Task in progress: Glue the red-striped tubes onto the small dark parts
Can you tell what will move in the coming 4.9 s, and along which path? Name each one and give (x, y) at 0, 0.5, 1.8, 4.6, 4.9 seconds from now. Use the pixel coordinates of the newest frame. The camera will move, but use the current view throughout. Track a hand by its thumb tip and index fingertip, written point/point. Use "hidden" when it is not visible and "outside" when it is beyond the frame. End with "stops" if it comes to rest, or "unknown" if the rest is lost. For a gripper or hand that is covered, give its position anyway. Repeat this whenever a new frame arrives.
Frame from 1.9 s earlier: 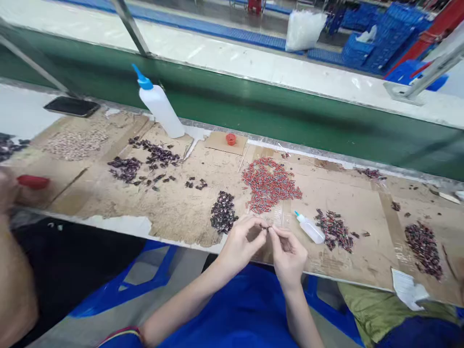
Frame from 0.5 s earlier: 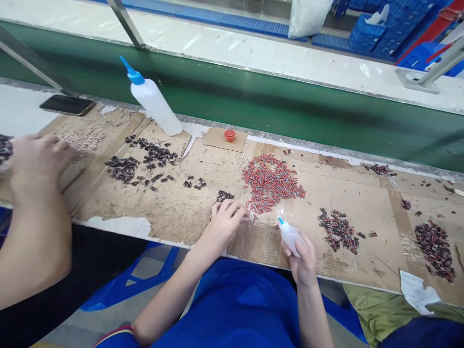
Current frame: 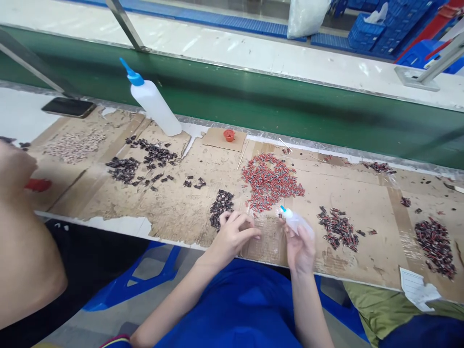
small glue bottle with blue tip: (297, 223) (301, 235) (294, 233) (305, 221) (305, 221)
small dark part: hidden (265, 234) (266, 234) (273, 226) (271, 227)
left hand: (255, 229)/(259, 235) (261, 235)/(266, 235) (262, 232)/(263, 233) (273, 227)/(276, 221) (270, 226)/(275, 221)
right hand: (295, 224)/(294, 218) (298, 228)/(296, 235) (288, 227)/(287, 233) (274, 226)/(280, 222) (272, 227)/(277, 223)

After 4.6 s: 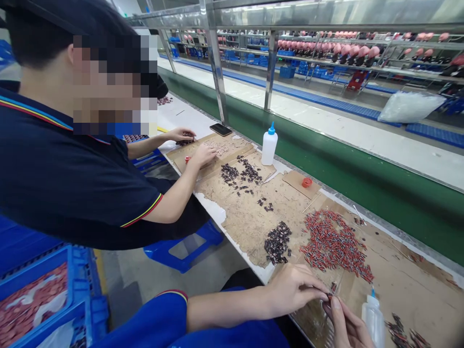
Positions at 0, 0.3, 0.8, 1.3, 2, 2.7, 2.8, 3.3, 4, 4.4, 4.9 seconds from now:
small glue bottle with blue tip: (373, 320) (373, 320) (373, 320) (373, 320) (373, 320) (373, 320) (373, 320) (388, 343) (356, 325) (352, 322) (350, 323)
small dark part: (328, 299) (327, 298) (324, 290) (324, 297) (318, 294) hidden hidden hidden hidden hidden hidden
red-striped tube: (330, 300) (329, 299) (325, 291) (326, 298) (321, 295) hidden hidden hidden hidden hidden hidden
left hand: (329, 299)/(333, 296) (328, 296)/(333, 294) (325, 290)/(332, 291) (321, 294)/(328, 297) (313, 294)/(320, 296) (294, 252)/(299, 252) (288, 249)/(292, 252) (301, 275)/(306, 284) (303, 289)/(309, 290) stops
right hand: (332, 299)/(335, 300) (329, 299)/(332, 300) (328, 294)/(326, 291) (328, 301)/(324, 297) (320, 303)/(319, 291) (385, 342)/(404, 345) (364, 327)/(383, 332) (378, 342)/(382, 337) (352, 315)/(341, 324) (347, 311)/(337, 314) (346, 311)/(336, 314)

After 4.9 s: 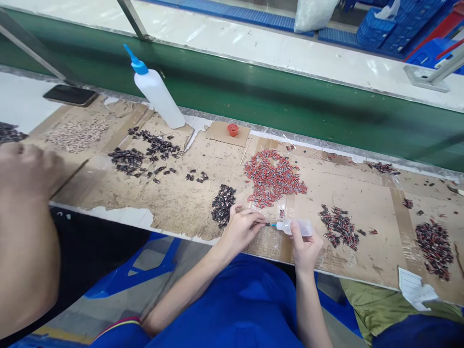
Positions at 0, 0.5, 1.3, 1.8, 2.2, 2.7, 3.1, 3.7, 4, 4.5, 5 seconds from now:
small glue bottle with blue tip: (296, 228) (321, 225) (307, 226) (307, 226) (307, 226) (307, 226) (307, 226) (307, 226) (307, 226) (307, 226) (312, 225)
small dark part: (267, 224) (267, 224) (265, 221) (266, 225) (271, 225) (272, 227) (273, 226) (274, 226) (276, 228) hidden hidden
left hand: (262, 224)/(266, 224) (263, 221)/(266, 221) (266, 212)/(269, 216) (266, 225)/(269, 222) (268, 223)/(272, 225) (270, 226)/(273, 226) (273, 226)/(276, 226) (275, 229)/(275, 227) (275, 230)/(274, 228) (253, 214)/(257, 210) (243, 208)/(247, 214)
right hand: (292, 221)/(288, 226) (315, 221)/(322, 222) (273, 229)/(277, 222) (285, 226)/(284, 224) (277, 226)/(274, 222) (275, 227)/(273, 225) (276, 225)/(275, 223) (278, 230)/(274, 225) (278, 232)/(276, 225) (322, 227)/(323, 222) (302, 227)/(309, 225)

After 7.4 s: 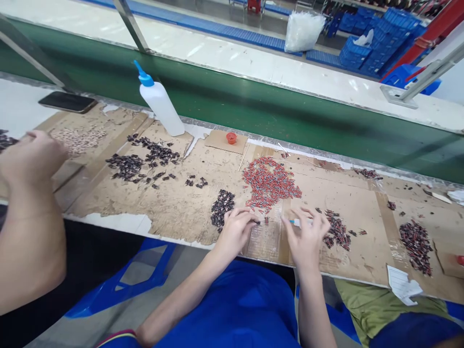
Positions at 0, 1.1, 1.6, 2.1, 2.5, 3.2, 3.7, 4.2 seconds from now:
small glue bottle with blue tip: (308, 224) (310, 225) (310, 225) (310, 225) (308, 225) (301, 232) (288, 228) (290, 227)
small dark part: (258, 222) (260, 218) (264, 221) (312, 228) hidden hidden hidden hidden
red-striped tube: hidden (262, 217) (265, 221) (314, 228) hidden hidden hidden hidden
left hand: (252, 222)/(258, 223) (256, 219)/(262, 218) (261, 224)/(265, 222) (281, 236)/(284, 220) (235, 214)/(242, 216) (257, 229)/(259, 228) stops
right hand: (285, 217)/(290, 211) (263, 219)/(258, 216) (267, 225)/(261, 221) (316, 232)/(315, 227) (305, 229)/(310, 216) (295, 229)/(294, 227) (281, 224)/(279, 225) (283, 225)/(281, 225)

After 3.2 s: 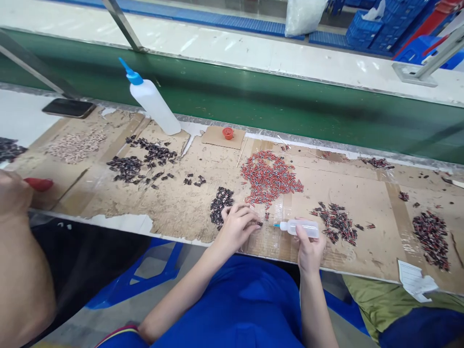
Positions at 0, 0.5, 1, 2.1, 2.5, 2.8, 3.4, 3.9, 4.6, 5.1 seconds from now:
small glue bottle with blue tip: (300, 228) (285, 225) (286, 225) (311, 225) (311, 225) (311, 225) (311, 225) (311, 225) (311, 225) (314, 226)
small dark part: (260, 224) (260, 223) (261, 224) (257, 218) (256, 215) (256, 213) (260, 215) (262, 217) hidden hidden
left hand: (257, 225)/(259, 224) (255, 223)/(259, 222) (255, 223)/(258, 223) (251, 216)/(258, 218) (250, 216)/(257, 215) (252, 214)/(259, 212) (257, 217)/(263, 215) (259, 219)/(264, 217) (246, 213)/(250, 199) (239, 215)/(249, 215)
right hand: (295, 224)/(295, 222) (280, 221)/(279, 221) (282, 221)/(281, 221) (280, 207)/(276, 207) (268, 204)/(265, 206) (273, 206)/(265, 201) (264, 215)/(260, 215) (265, 221)/(261, 219) (319, 220)/(321, 211) (303, 227)/(311, 219)

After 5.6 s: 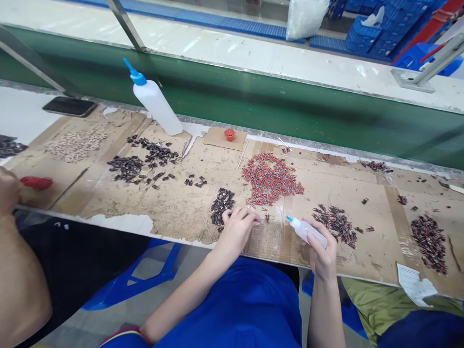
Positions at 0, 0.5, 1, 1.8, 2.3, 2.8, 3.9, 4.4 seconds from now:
small glue bottle with blue tip: (308, 233) (295, 229) (284, 227) (289, 228) (311, 218) (311, 225) stops
small dark part: hidden (258, 225) (259, 225) (259, 225) (259, 226) (252, 217) (265, 218) (269, 222)
left hand: (256, 220)/(260, 224) (253, 224)/(259, 225) (255, 224)/(259, 223) (254, 223)/(259, 224) (254, 223)/(259, 225) (247, 218)/(254, 217) (261, 220)/(267, 217) (265, 223)/(270, 221)
right hand: (306, 231)/(302, 223) (289, 225)/(288, 228) (278, 223)/(276, 225) (284, 224)/(282, 227) (304, 214)/(309, 211) (262, 207)/(258, 208) (268, 214)/(269, 217) (269, 219)/(272, 220)

